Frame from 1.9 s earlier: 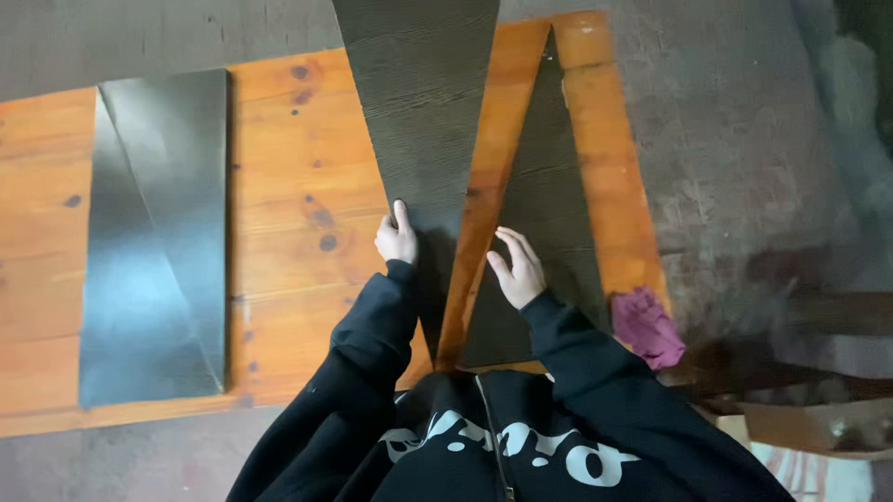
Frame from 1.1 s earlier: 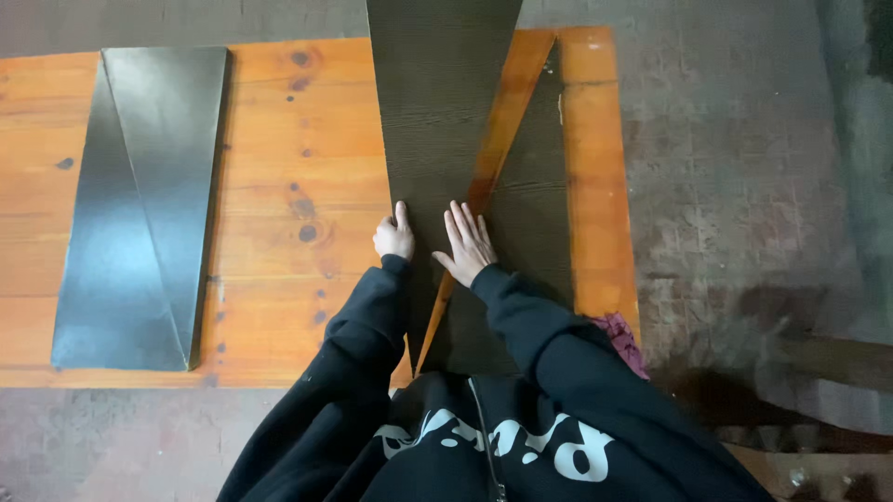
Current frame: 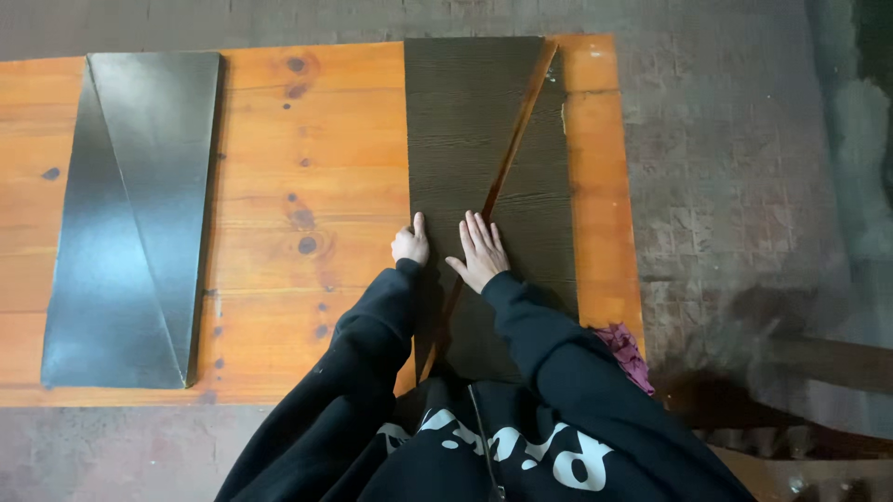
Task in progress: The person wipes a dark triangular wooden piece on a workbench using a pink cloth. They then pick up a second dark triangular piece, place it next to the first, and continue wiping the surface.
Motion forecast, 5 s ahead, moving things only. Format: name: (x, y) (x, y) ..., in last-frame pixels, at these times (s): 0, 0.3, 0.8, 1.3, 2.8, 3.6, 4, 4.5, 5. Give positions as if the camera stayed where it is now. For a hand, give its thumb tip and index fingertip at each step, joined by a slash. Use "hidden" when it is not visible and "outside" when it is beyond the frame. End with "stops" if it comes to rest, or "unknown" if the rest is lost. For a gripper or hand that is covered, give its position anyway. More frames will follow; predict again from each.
left hand: (421, 211)/(419, 233) (427, 210)/(422, 231) (430, 209)/(421, 228) (433, 209)/(419, 230) (437, 211)/(421, 233) (440, 214)/(420, 232) (438, 237)/(416, 250) (452, 311)/(436, 292) (463, 331)/(448, 304)
right hand: (444, 259)/(459, 222) (447, 260)/(462, 223) (449, 259)/(465, 222) (451, 257)/(466, 221) (449, 262)/(469, 222) (450, 263)/(469, 225) (451, 266)/(468, 227) (455, 302)/(467, 262) unknown

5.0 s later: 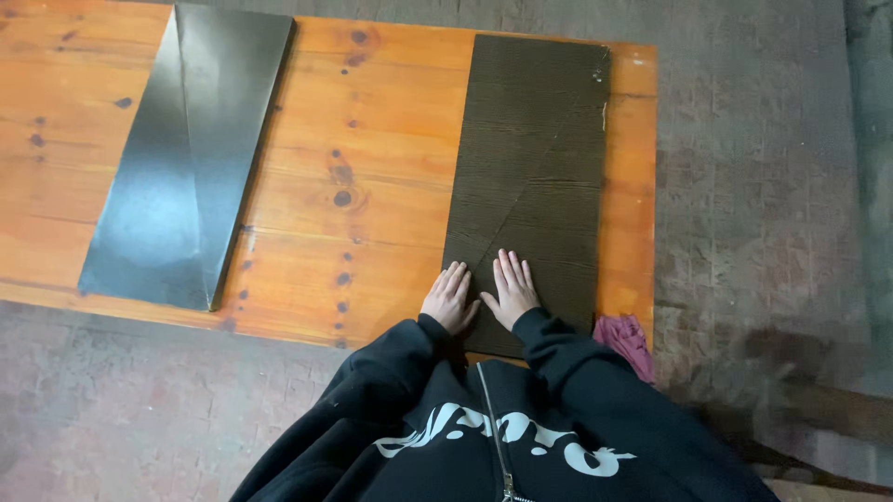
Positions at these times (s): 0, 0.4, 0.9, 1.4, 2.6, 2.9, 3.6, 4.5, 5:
pink cloth: (625, 343) (625, 343) (625, 343) (614, 342) (576, 327) (588, 325) (482, 311) (442, 319) (440, 323)
left hand: (480, 300)/(470, 270) (478, 321)/(474, 290) (511, 347)/(518, 319) (581, 367)/(592, 347) (616, 373)/(625, 351) (592, 362)/(594, 336) (454, 321)/(449, 306) (433, 337)/(430, 301) (425, 335)/(427, 306)

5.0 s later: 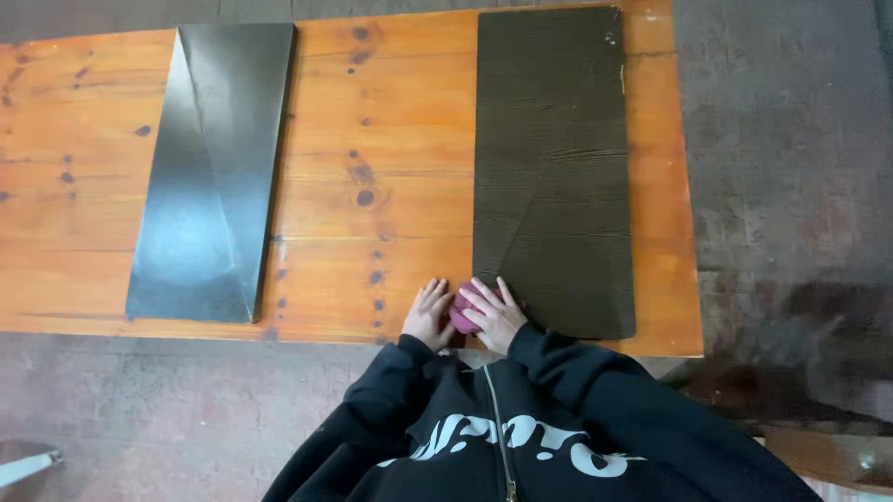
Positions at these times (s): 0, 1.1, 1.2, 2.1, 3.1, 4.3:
pink cloth: (469, 310) (461, 325) (466, 326) (482, 297) (471, 296) (482, 281)
right hand: (476, 330)/(463, 311) (475, 349)/(457, 327) (483, 349)/(462, 327) (475, 320)/(471, 296) (465, 316)/(462, 294) (473, 302)/(472, 280)

